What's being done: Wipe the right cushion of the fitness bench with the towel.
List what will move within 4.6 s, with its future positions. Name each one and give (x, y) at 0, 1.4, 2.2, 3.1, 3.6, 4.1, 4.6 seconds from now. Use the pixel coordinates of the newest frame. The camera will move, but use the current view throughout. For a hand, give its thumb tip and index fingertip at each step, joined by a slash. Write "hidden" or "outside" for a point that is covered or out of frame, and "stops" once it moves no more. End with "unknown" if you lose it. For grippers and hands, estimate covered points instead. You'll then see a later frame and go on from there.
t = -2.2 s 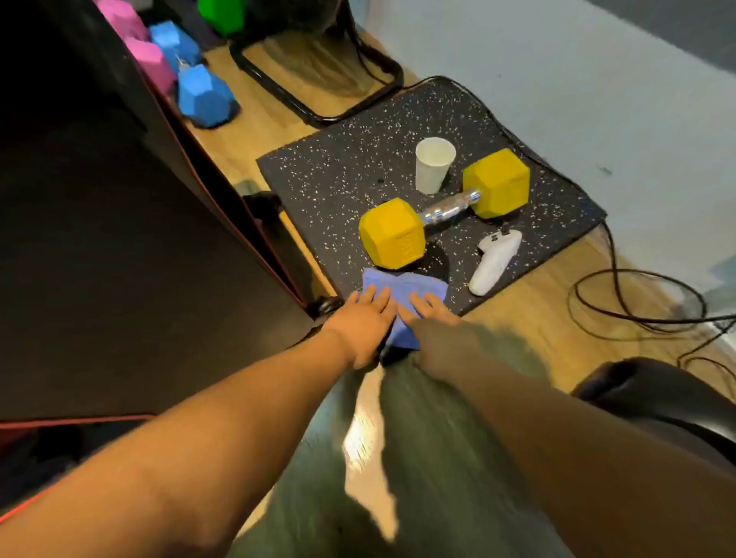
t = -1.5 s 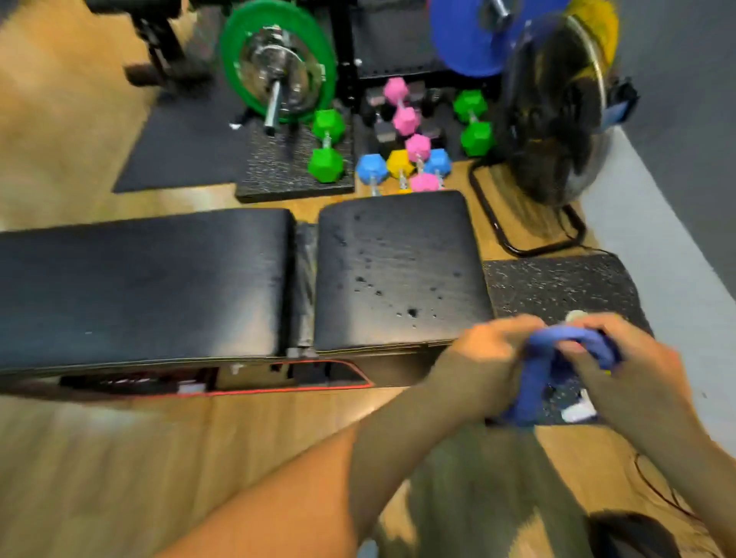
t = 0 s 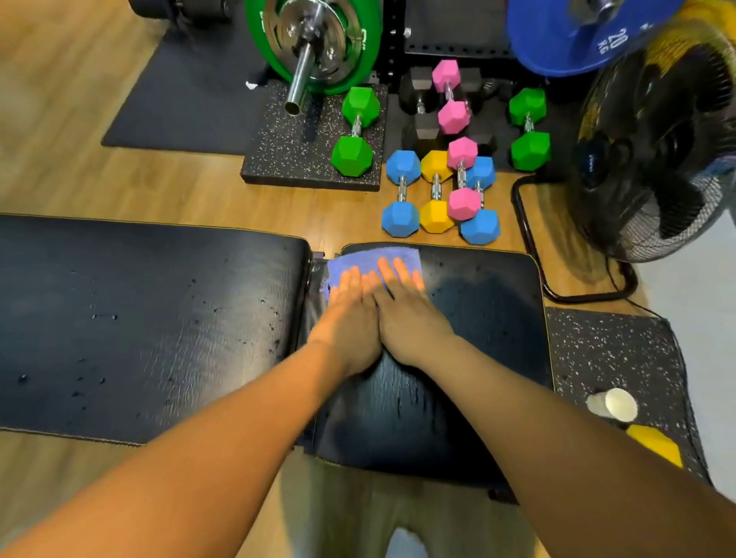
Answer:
blue towel: (374, 272) (385, 287) (416, 251) (492, 389) (504, 276) (437, 255) (415, 249)
left hand: (374, 316)/(369, 277) (372, 320)/(377, 290) (403, 285)/(405, 248) (468, 457)/(473, 412) (501, 318)/(508, 279) (426, 257)/(424, 249) (410, 252)/(406, 252)
right hand: (383, 304)/(371, 268) (383, 321)/(388, 285) (415, 282)/(424, 252) (483, 450)/(490, 409) (511, 321)/(511, 288) (429, 260)/(429, 247) (419, 250)/(424, 251)

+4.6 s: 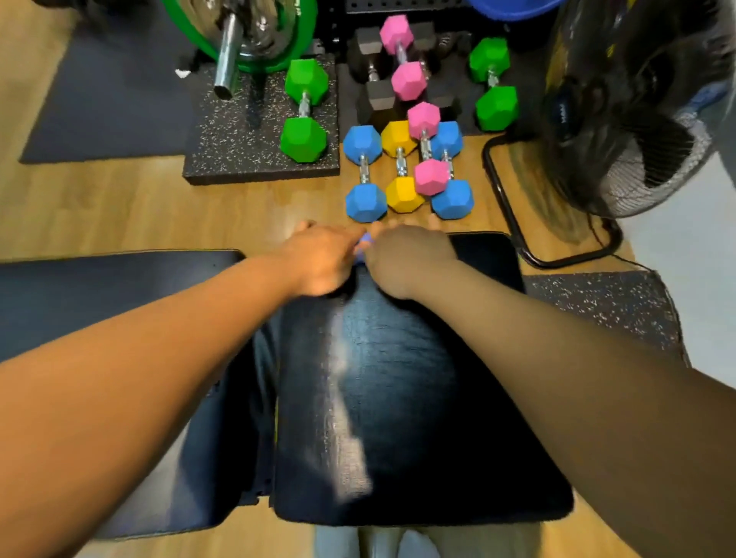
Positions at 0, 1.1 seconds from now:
blue towel: (363, 244) (550, 415)
left hand: (358, 249)/(355, 248) (554, 520)/(568, 451)
right hand: (367, 245)/(376, 244) (565, 506)/(563, 464)

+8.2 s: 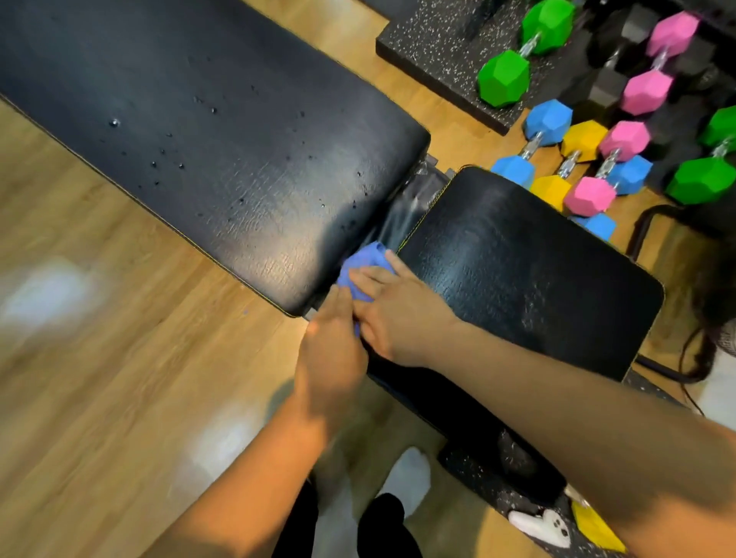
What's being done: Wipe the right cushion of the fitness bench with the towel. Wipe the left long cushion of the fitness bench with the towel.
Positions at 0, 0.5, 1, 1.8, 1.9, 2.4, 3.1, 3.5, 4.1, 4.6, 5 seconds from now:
blue towel: (363, 273) (420, 182) (344, 291) (536, 403) (534, 397) (558, 330) (487, 277) (459, 128) (360, 130) (289, 231) (318, 135)
left hand: (347, 323)/(357, 308) (406, 224)/(423, 201) (312, 339)/(335, 316) (504, 448)/(528, 400) (480, 432)/(493, 402) (397, 351)/(417, 303) (381, 346)/(401, 290) (339, 170)/(338, 137) (364, 156)/(376, 123) (281, 269)/(293, 222) (304, 161)/(312, 133)

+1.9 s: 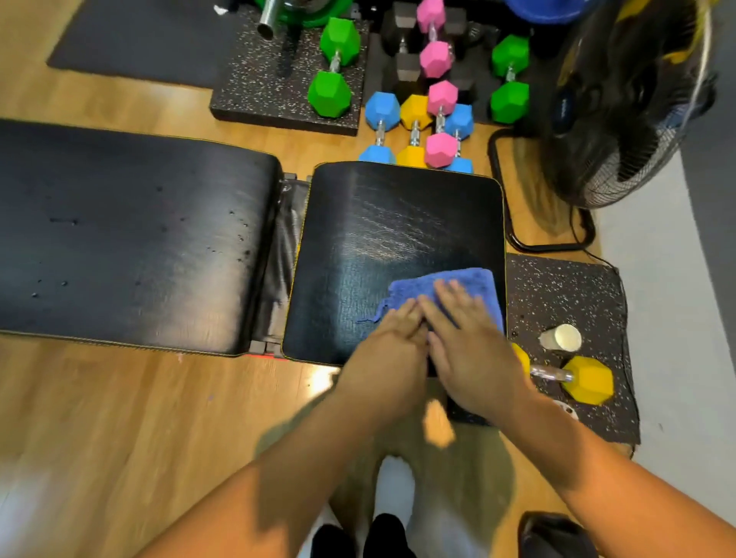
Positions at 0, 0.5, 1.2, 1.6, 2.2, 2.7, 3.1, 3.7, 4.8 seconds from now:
blue towel: (446, 299) (441, 244) (369, 234) (281, 136) (211, 176) (192, 285) (177, 196) (45, 192) outside
left hand: (422, 347)/(425, 323) (332, 328)/(328, 283) (320, 333)/(310, 280) (201, 210)/(187, 186) (223, 193)/(221, 164) (198, 317)/(189, 274) (172, 221)/(169, 197) (39, 224)/(25, 192) outside
right hand: (430, 332)/(426, 301) (411, 251)/(421, 222) (343, 242)/(347, 210) (275, 129)/(274, 126) (235, 206)/(232, 164) (212, 315)/(204, 273) (204, 218)/(198, 177) (50, 202)/(51, 168) outside

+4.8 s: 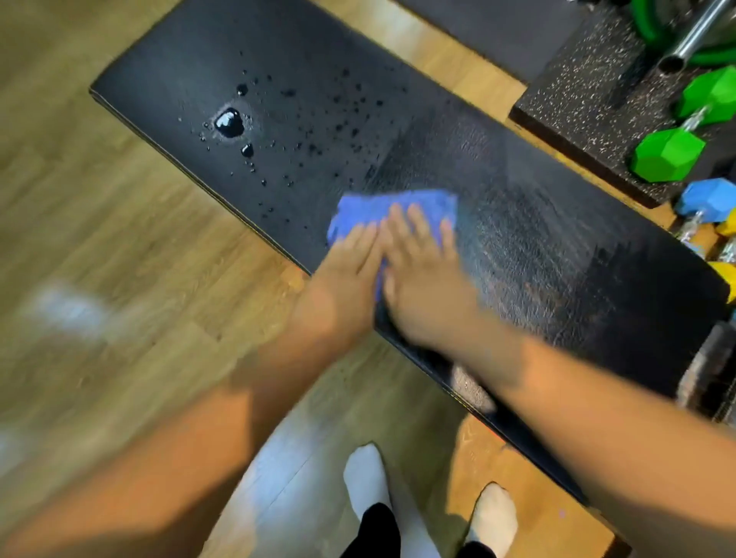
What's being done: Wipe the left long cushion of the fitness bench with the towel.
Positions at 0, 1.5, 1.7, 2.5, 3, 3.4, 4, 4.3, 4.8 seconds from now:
blue towel: (392, 227) (491, 137) (420, 95) (267, 1) outside (166, 46) (176, 48) outside (161, 110)
left hand: (365, 292)/(367, 250) (452, 171)/(477, 129) (385, 125)/(408, 88) (240, 33)/(254, 0) (222, 12)/outside (137, 84)/(159, 72) (155, 62)/(178, 47) (250, 5)/outside (123, 137)/(151, 111)
right hand: (387, 285)/(387, 241) (465, 169)/(496, 141) (395, 127)/(429, 101) (250, 27)/outside (229, 15)/outside (137, 71)/(168, 47) (165, 65)/(191, 36) (250, 9)/outside (141, 148)/(167, 113)

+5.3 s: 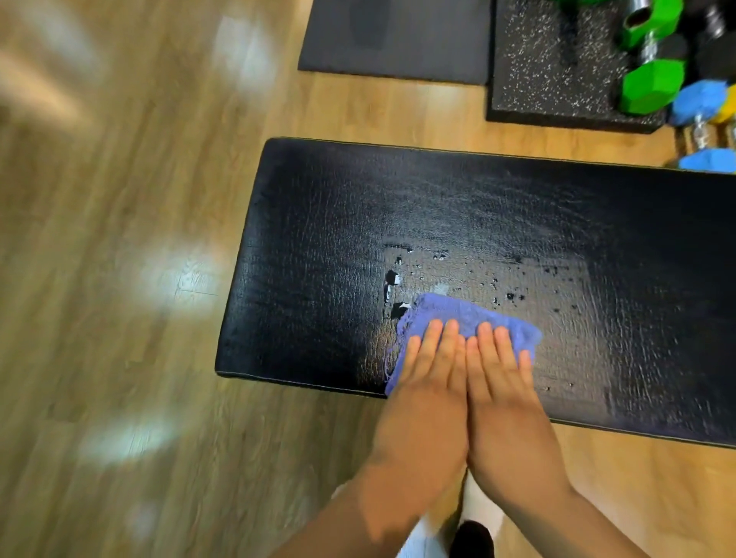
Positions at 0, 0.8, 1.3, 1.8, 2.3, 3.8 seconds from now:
blue towel: (462, 334) (410, 145) (484, 358) (501, 160) (542, 315) (525, 211)
left hand: (452, 398)/(450, 345) (393, 191)/(399, 141) (479, 418)/(478, 355) (499, 193)/(492, 141) (563, 354)/(549, 300) (517, 258)/(501, 207)
right hand: (477, 404)/(475, 343) (419, 204)/(412, 143) (503, 425)/(488, 360) (517, 176)/(501, 152) (580, 342)/(559, 291) (523, 245)/(518, 189)

